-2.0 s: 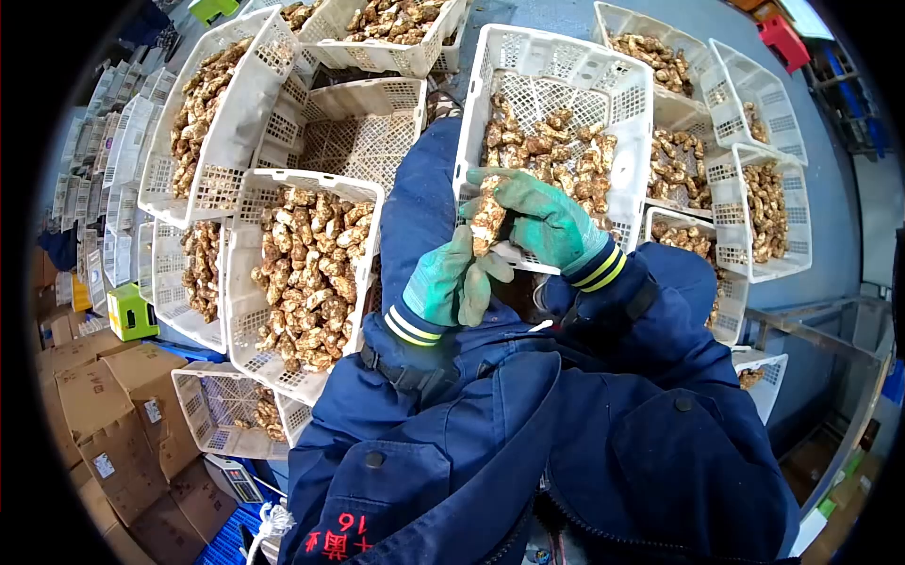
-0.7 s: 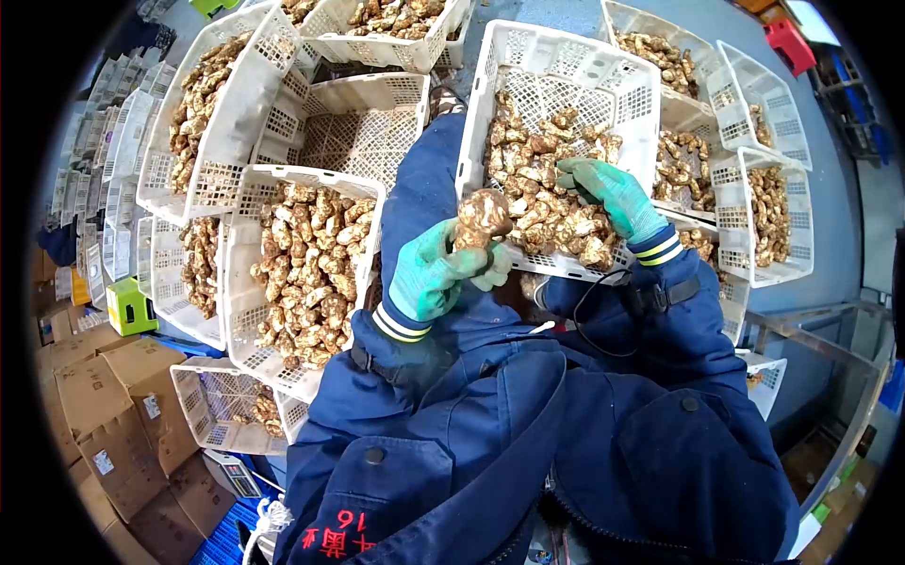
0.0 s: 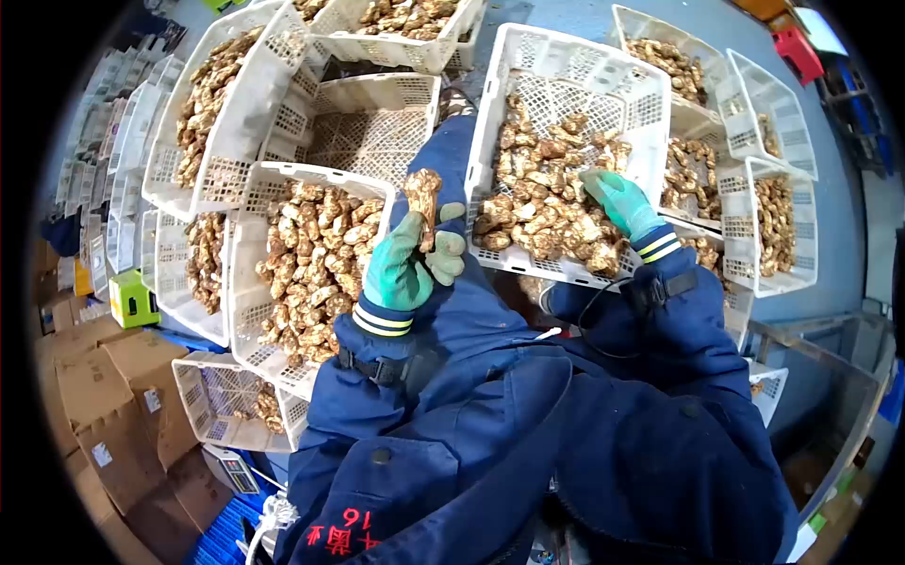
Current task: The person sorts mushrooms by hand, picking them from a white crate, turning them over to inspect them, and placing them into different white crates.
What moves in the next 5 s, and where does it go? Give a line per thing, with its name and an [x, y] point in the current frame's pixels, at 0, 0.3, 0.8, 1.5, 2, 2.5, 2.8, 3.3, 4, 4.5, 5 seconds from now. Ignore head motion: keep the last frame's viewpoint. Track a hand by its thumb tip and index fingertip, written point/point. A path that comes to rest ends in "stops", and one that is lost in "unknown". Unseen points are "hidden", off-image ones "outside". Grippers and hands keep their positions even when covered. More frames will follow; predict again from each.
brown-capped mushroom: [423, 205] [353, 171] hidden hidden hidden hidden hidden hidden hidden hidden hidden
dark brown-capped mushroom: hidden hidden hidden [496, 199] [502, 196] [494, 193] [480, 182] [462, 196] [451, 175] hidden hidden
slender pale mushroom: hidden hidden hidden hidden [572, 184] [520, 194] [511, 176] [490, 189] [483, 209] hidden hidden
stout tan mushroom: hidden hidden hidden hidden hidden hidden hidden [587, 171] [577, 213] [553, 200] [484, 201]
long-stemmed mushroom: hidden hidden hidden hidden hidden hidden hidden [598, 157] [594, 204] [575, 204] [558, 204]
left hand: [405, 214]/[454, 209] [346, 199]/[369, 181] [472, 204]/[498, 205] [483, 215]/[518, 200] [520, 206]/[531, 189] [517, 197]/[526, 187] [505, 180]/[519, 169] [484, 206]/[494, 190] [471, 171]/[495, 174] [508, 237]/[551, 219] [506, 215]/[526, 189]
right hand: [587, 183]/[582, 175] [550, 185]/[556, 165] [556, 200]/[552, 185] [606, 146]/[620, 142] [597, 160]/[567, 142] [612, 141]/[620, 131] [595, 153]/[611, 148] [609, 154]/[592, 147] [597, 200]/[581, 178] [596, 200]/[549, 160] [576, 196]/[569, 168]

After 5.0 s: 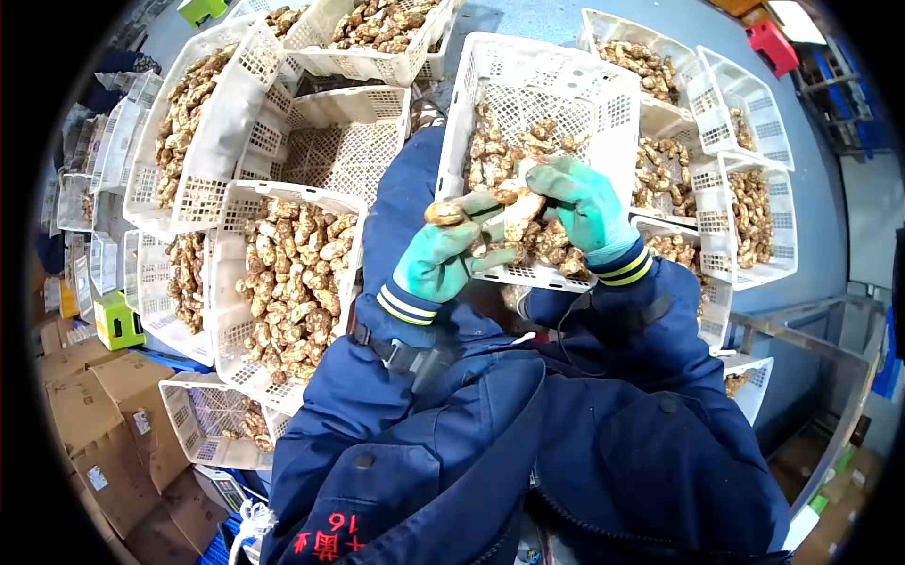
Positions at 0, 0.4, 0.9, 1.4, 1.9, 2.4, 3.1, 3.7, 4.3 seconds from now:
stout tan mushroom: [450, 213] [465, 212] [294, 186] hidden hidden hidden hidden hidden hidden
long-stemmed mushroom: [523, 212] [503, 213] [315, 170] hidden hidden hidden hidden hidden hidden
large white-stemmed mushroom: hidden hidden hidden hidden hidden [541, 181] [513, 203] [522, 203] [237, 121]
left hand: [471, 226]/[491, 198] [485, 227]/[499, 205] [299, 195]/[308, 167] [404, 202]/[440, 194] [493, 229]/[513, 230] [491, 198]/[506, 197] [473, 194]/[522, 202] [518, 245]/[532, 232] [196, 140]/[249, 99]
right hand: [541, 203]/[533, 176] [530, 195]/[514, 163] [563, 226]/[568, 214] [602, 194]/[607, 184] [565, 186]/[562, 166] [566, 154]/[554, 142] [533, 172]/[508, 149] [546, 180]/[510, 144] [598, 177]/[591, 164]

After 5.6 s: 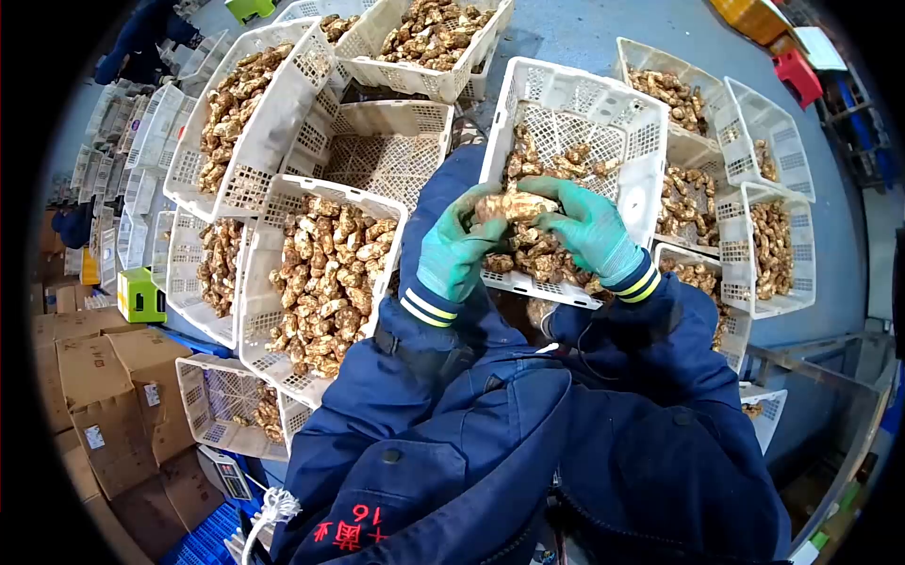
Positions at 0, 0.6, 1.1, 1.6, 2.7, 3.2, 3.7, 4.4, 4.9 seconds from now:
thick brown mushroom: [515, 208] [493, 203] [488, 206] [485, 208] hidden hidden hidden hidden hidden
left hand: [500, 219]/[498, 193] [495, 222]/[514, 192] [496, 221]/[496, 202] [505, 223]/[479, 199] [296, 241]/[272, 234] [337, 299]/[314, 266] [362, 276]/[339, 242] [339, 305]/[312, 283] [338, 388]/[342, 380]
right hand: [546, 221]/[531, 186] [529, 232]/[517, 235] [575, 205]/[570, 225] [562, 212]/[549, 207] [560, 212]/[554, 215] [530, 209]/[529, 214] [514, 222]/[512, 223] [538, 215]/[535, 217] [558, 208]/[551, 211]

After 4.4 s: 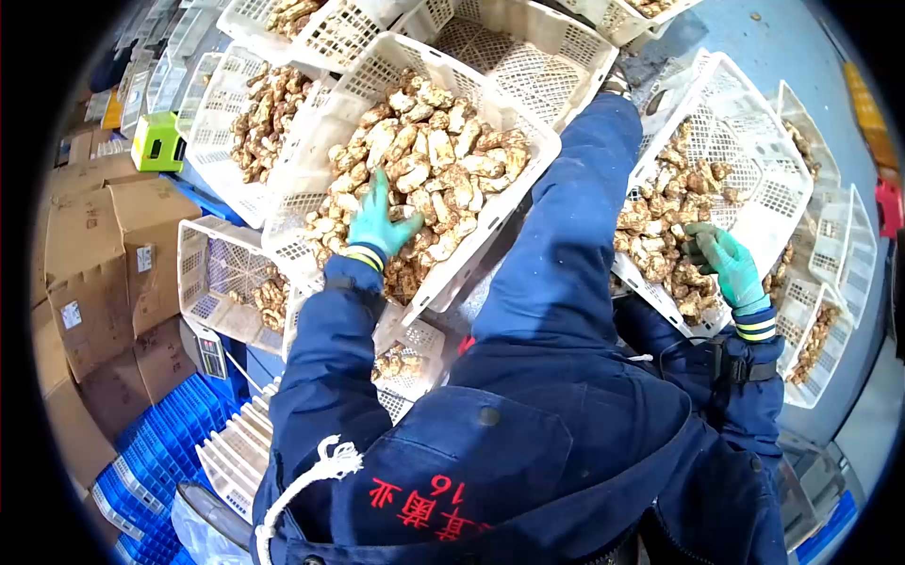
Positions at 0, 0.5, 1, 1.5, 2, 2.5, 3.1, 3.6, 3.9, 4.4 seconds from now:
plump brown mushroom: hidden hidden hidden hidden hidden [710, 226] [704, 227] [704, 245] [729, 271] [700, 254]
left hand: [417, 216]/[388, 177] [387, 318]/[391, 307] [662, 249]/[671, 231] [693, 262]/[695, 261] [680, 245]/[680, 243] [708, 227]/[709, 208] [717, 247]/[713, 213] [709, 267]/[706, 198] [694, 243]/[699, 256] [706, 277]/[696, 242]
right hand: [707, 237]/[695, 232] [716, 234]/[702, 229] [713, 218]/[718, 202] [697, 197]/[712, 183] [686, 203]/[715, 183] [739, 226]/[731, 208] [683, 220]/[701, 206] [732, 252]/[720, 213] [756, 270]/[741, 230] [724, 251]/[721, 230]

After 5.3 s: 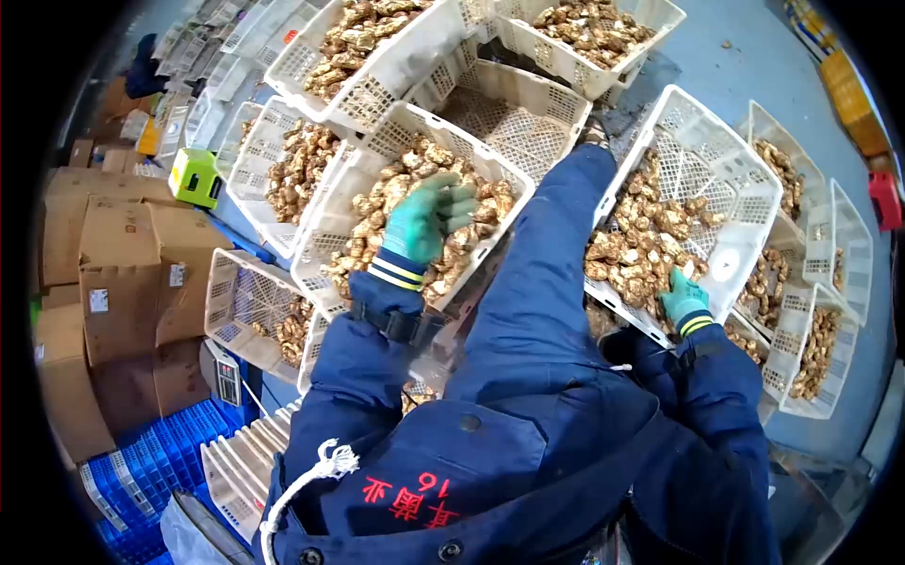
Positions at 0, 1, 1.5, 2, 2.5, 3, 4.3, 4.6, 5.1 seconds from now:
slender mottled mushroom: hidden [664, 261] [651, 269] [614, 232] [662, 83] hidden hidden hidden hidden
pale tan mushroom: hidden hidden hidden hidden [695, 270] [665, 248] hidden hidden hidden
small white-stemmed mushroom: hidden hidden hidden hidden hidden hidden [690, 263] [673, 254] [661, 173]
left hand: [434, 179]/[459, 180] [652, 266]/[668, 273] [645, 264]/[657, 269] [612, 233]/[627, 241] [642, 115]/[654, 125] [658, 252]/[669, 238] [659, 252]/[661, 254] [672, 254]/[681, 263] [660, 180]/[666, 184]
right hand: [664, 294]/[674, 273] [695, 260]/[684, 223] [714, 247]/[700, 223] [665, 284]/[674, 277] [698, 267]/[688, 266] [680, 277]/[679, 252] [702, 262]/[697, 241] [698, 241]/[690, 221] [671, 254]/[679, 245]

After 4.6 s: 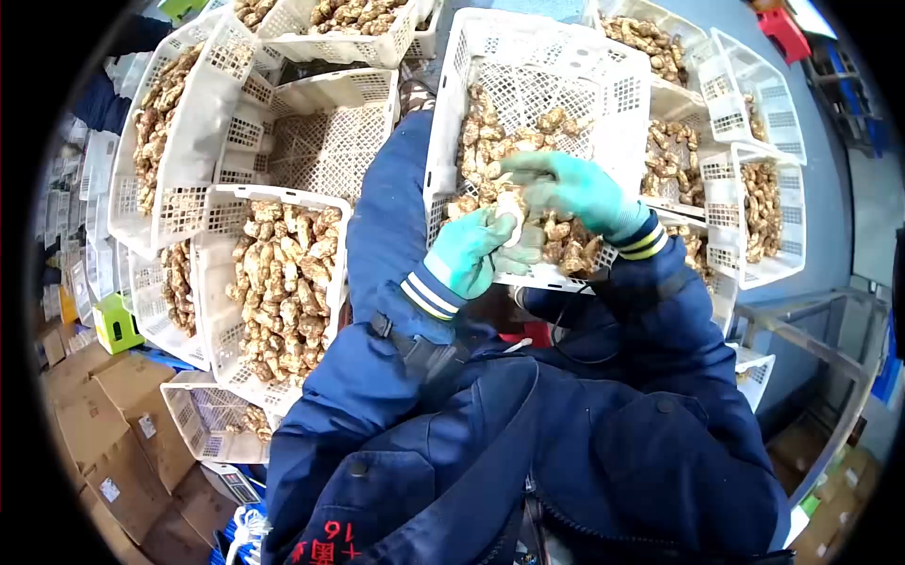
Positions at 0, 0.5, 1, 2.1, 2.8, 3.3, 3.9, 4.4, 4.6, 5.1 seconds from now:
small white-stemmed mushroom: [509, 213] [449, 131] hidden hidden hidden hidden hidden hidden hidden hidden
split white mushroom: hidden hidden hidden [545, 167] [515, 213] [529, 224] [510, 222] [512, 216] [501, 227] [464, 201]
left hand: [504, 218]/[526, 217] [446, 143]/[466, 138] [414, 121]/[432, 111] [460, 223]/[474, 222] [500, 247]/[519, 231] [478, 237]/[495, 215] [510, 248]/[511, 253] [509, 255]/[517, 232] [492, 237]/[519, 240] [455, 220]/[476, 224]
right hand: [535, 183]/[521, 160] [542, 188]/[549, 172] [552, 190]/[554, 181] [558, 186]/[564, 172] [557, 197]/[529, 164] [554, 196]/[529, 167] [537, 190]/[494, 187] [527, 211]/[518, 205] [512, 217]/[512, 206] [559, 220]/[563, 215]

